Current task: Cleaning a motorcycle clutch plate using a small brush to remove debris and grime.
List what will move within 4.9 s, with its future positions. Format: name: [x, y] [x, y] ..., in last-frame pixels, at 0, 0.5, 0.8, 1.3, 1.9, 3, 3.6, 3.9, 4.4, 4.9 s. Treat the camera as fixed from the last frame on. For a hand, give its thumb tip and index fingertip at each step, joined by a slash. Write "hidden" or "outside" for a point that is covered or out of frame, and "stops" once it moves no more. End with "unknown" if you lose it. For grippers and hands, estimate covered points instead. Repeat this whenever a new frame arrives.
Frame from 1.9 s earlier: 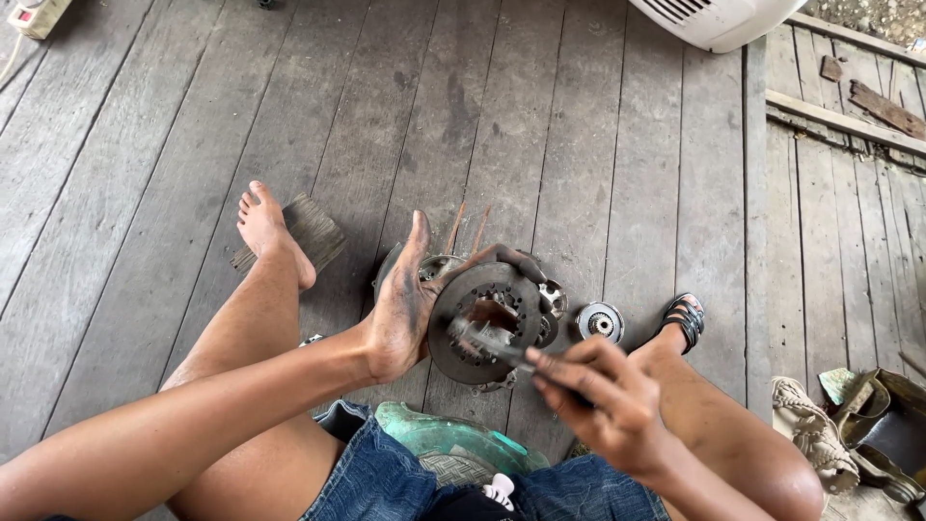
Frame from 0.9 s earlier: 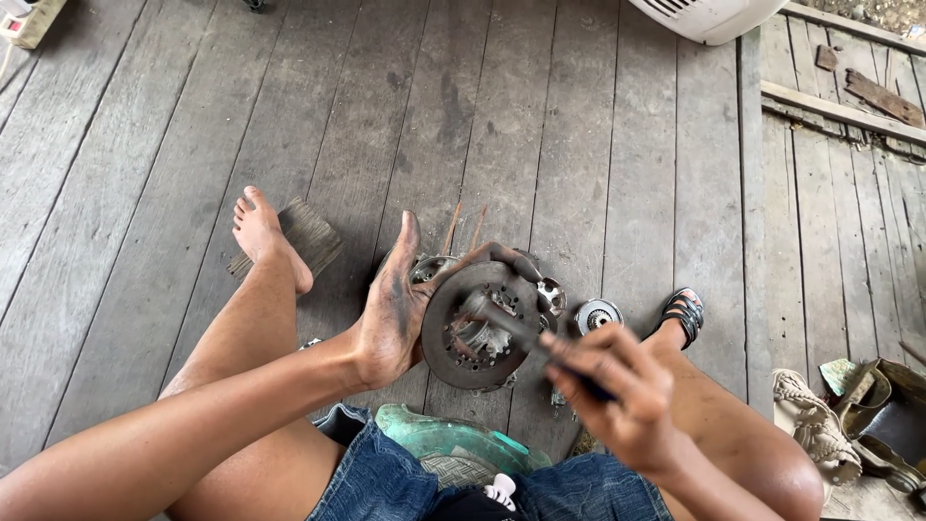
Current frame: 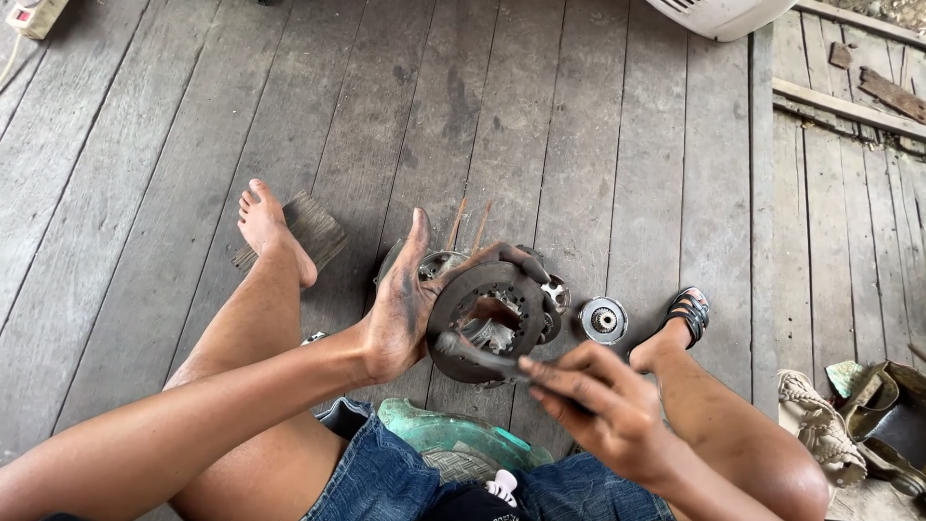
blue-handled toothbrush: [512, 369] [536, 333] [513, 364] [515, 360] [534, 338] [561, 306] [510, 374] [524, 355] [520, 352] [554, 316]
right hand: [543, 389]/[533, 364] [557, 356]/[553, 338] [542, 382]/[535, 358] [546, 380]/[537, 361] [555, 367]/[552, 347] [570, 345]/[574, 319] [542, 389]/[529, 367] [549, 374]/[542, 351] [542, 374]/[538, 349] [558, 352]/[559, 332]

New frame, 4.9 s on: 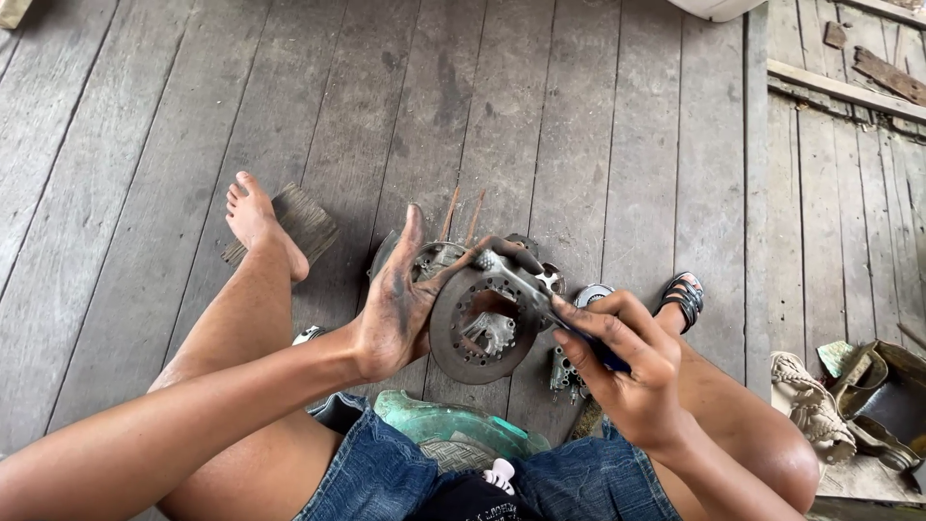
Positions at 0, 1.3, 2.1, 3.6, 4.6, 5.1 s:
ring-shaped metal clutch plate: [486, 321] [474, 307] [453, 275] [423, 256] [403, 276] [449, 299]
blue-handled toothbrush: [550, 307] [506, 352] [525, 344] [567, 329] [567, 432] [568, 359]
left hand: [395, 213]/[498, 244] [375, 220]/[490, 231] [330, 167]/[484, 196] [289, 158]/[459, 178] [267, 174]/[462, 203] [344, 228]/[431, 187]
right hand: [553, 343]/[554, 324] [531, 367]/[525, 342] [550, 365]/[548, 345] [568, 343]/[572, 325] [570, 430]/[571, 396] [584, 355]/[567, 356]

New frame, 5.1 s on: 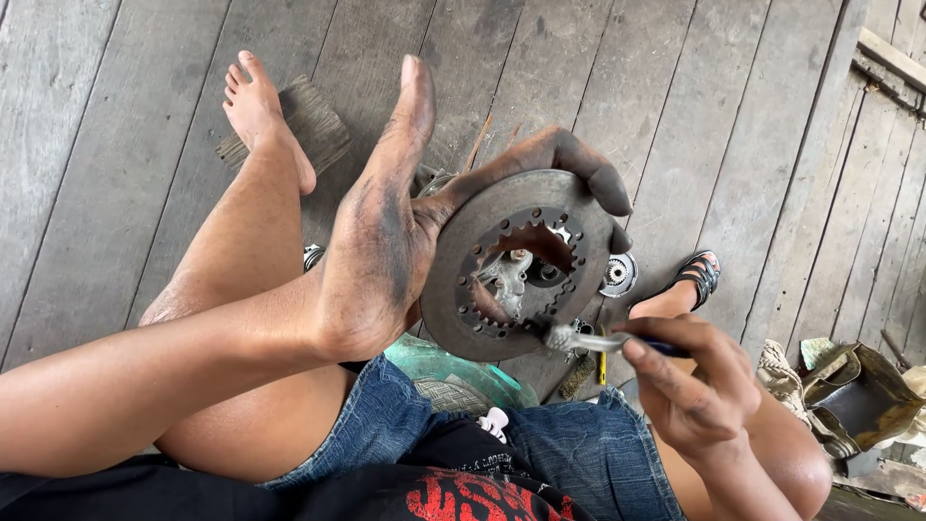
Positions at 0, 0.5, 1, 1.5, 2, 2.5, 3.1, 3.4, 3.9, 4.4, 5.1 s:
ring-shaped metal clutch plate: [518, 265] [523, 275] [514, 250] [514, 252] [514, 262] [517, 258] [515, 235] [513, 236] [514, 235] [515, 235] [528, 244]
blue-handled toothbrush: [615, 343] [616, 346] [607, 336] [604, 334] [585, 342] [550, 308] [568, 259] [572, 249] [588, 225] [608, 228] [622, 256]
left hand: [408, 156]/[522, 122] [482, 184]/[563, 187] [386, 77]/[586, 143] [364, 96]/[556, 119] [388, 113]/[531, 120] [421, 195]/[449, 97] [425, 142]/[544, 108] [393, 139]/[571, 138] [409, 164]/[479, 96] [403, 114]/[569, 137] [406, 144]/[576, 143]
right hand: [629, 340]/[619, 342] [630, 352]/[625, 357] [624, 332]/[617, 342] [617, 333]/[611, 345] [595, 342]/[589, 352] [568, 319]/[558, 321] [584, 268]/[572, 270] [589, 262]/[580, 257] [605, 251]/[598, 238] [621, 255]/[616, 239] [630, 287]/[633, 268]

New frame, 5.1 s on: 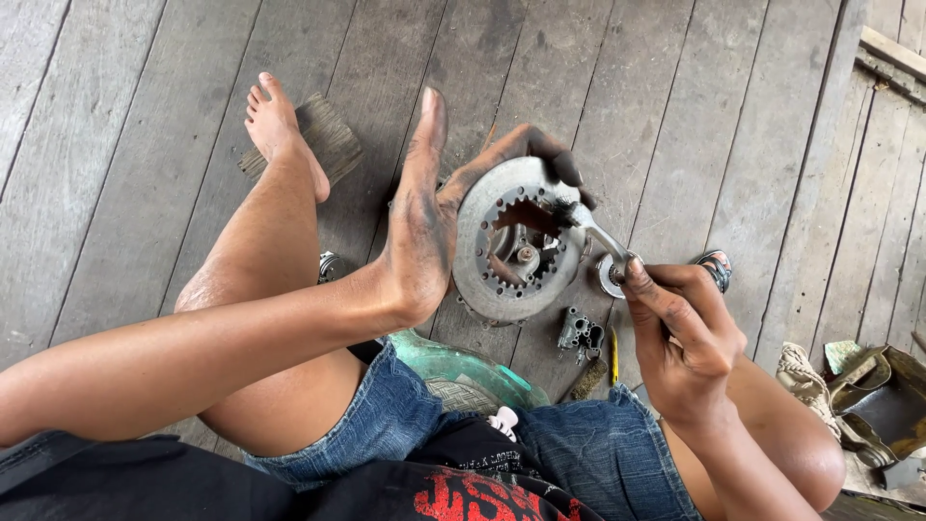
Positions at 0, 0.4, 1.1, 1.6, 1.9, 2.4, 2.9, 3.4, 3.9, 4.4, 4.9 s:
ring-shaped metal clutch plate: [519, 239] [491, 203] [482, 199] [514, 214] [522, 213] [531, 234] [531, 247] [528, 249] [491, 226] [531, 261] [522, 264]
blue-handled toothbrush: [619, 255] [595, 288] [570, 303] [532, 306] [538, 296] [558, 304] [571, 314] [584, 328] [601, 327] [572, 324] [586, 334]
left hand: [404, 148]/[564, 145] [340, 100]/[541, 121] [330, 93]/[517, 111] [397, 154]/[552, 121] [415, 162]/[529, 103] [437, 112]/[583, 152] [429, 149]/[501, 113] [430, 105]/[573, 153] [373, 80]/[524, 124] [448, 128]/[562, 171] [430, 119]/[569, 175]
right hand: [629, 285]/[629, 266] [604, 311]/[601, 294] [581, 323]/[574, 307] [556, 330]/[537, 308] [564, 317]/[544, 299] [573, 315]/[565, 306] [583, 331]/[575, 319] [593, 344]/[587, 332] [608, 340]/[606, 330] [586, 340]/[579, 330] [596, 346]/[590, 336]

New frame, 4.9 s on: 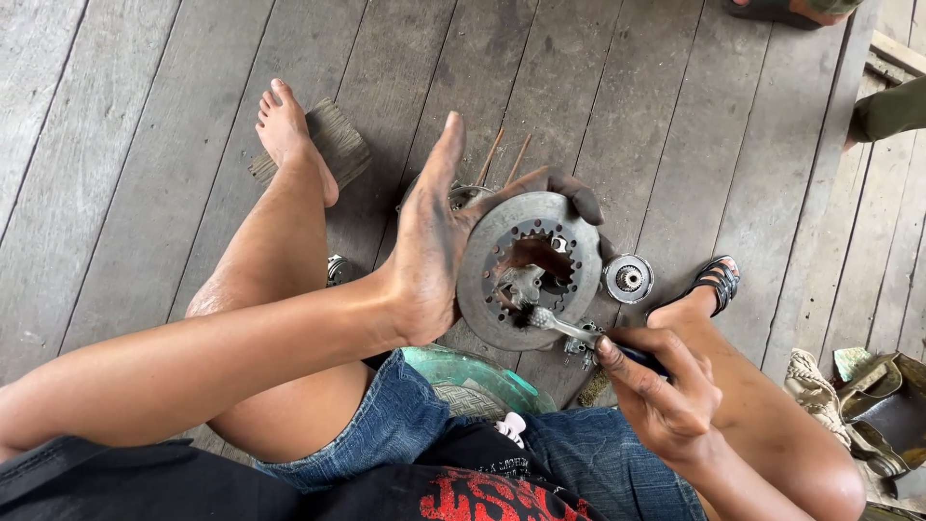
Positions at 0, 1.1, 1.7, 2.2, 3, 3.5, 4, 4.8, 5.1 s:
ring-shaped metal clutch plate: [530, 271] [543, 289] [530, 262] [510, 270] [537, 279] [500, 257] [529, 273] [517, 256] [535, 266]
blue-handled toothbrush: [593, 340] [597, 342] [583, 343] [591, 344] [576, 319] [581, 328] [566, 325] [561, 326] [566, 320]
left hand: [440, 127]/[576, 182] [480, 148]/[584, 216] [440, 122]/[559, 151] [429, 139]/[539, 165] [478, 150]/[558, 178] [409, 155]/[490, 138] [467, 157]/[545, 171] [435, 139]/[535, 154] [465, 152]/[558, 174]
right hand: [603, 352]/[597, 342] [608, 354]/[598, 346] [596, 348]/[587, 345] [607, 356]/[596, 350] [590, 333]/[581, 325] [596, 347]/[587, 338] [584, 339]/[572, 329] stops

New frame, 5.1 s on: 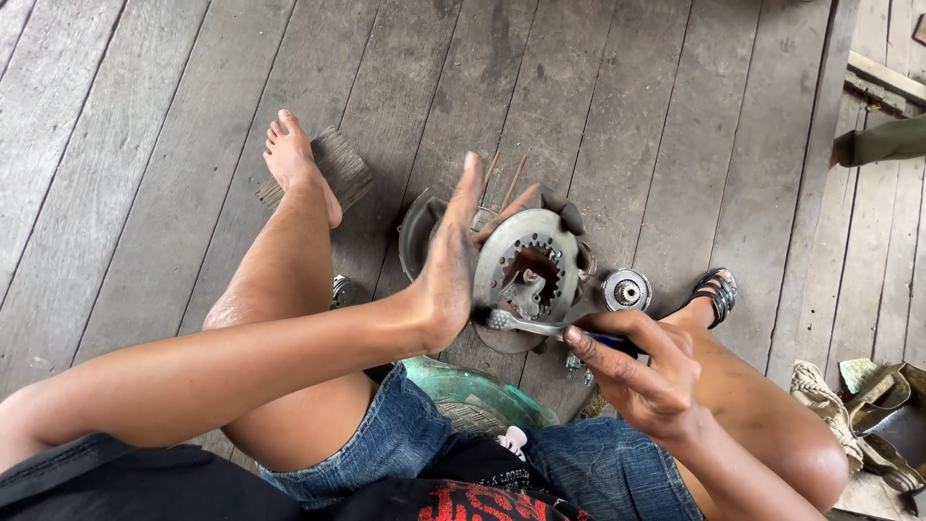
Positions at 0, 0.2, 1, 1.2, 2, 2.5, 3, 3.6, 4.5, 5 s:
ring-shaped metal clutch plate: [525, 279] [500, 269] [509, 273] [504, 274] [501, 274] [515, 280] [522, 277] [486, 253] [484, 239] [521, 279]
left hand: [450, 173]/[546, 189] [410, 159]/[527, 176] [433, 174]/[520, 174] [416, 169]/[522, 181] [421, 164]/[530, 183] [444, 188]/[495, 170] [443, 182]/[548, 185] [382, 144]/[511, 147] [371, 126]/[522, 149] [454, 164]/[552, 192]

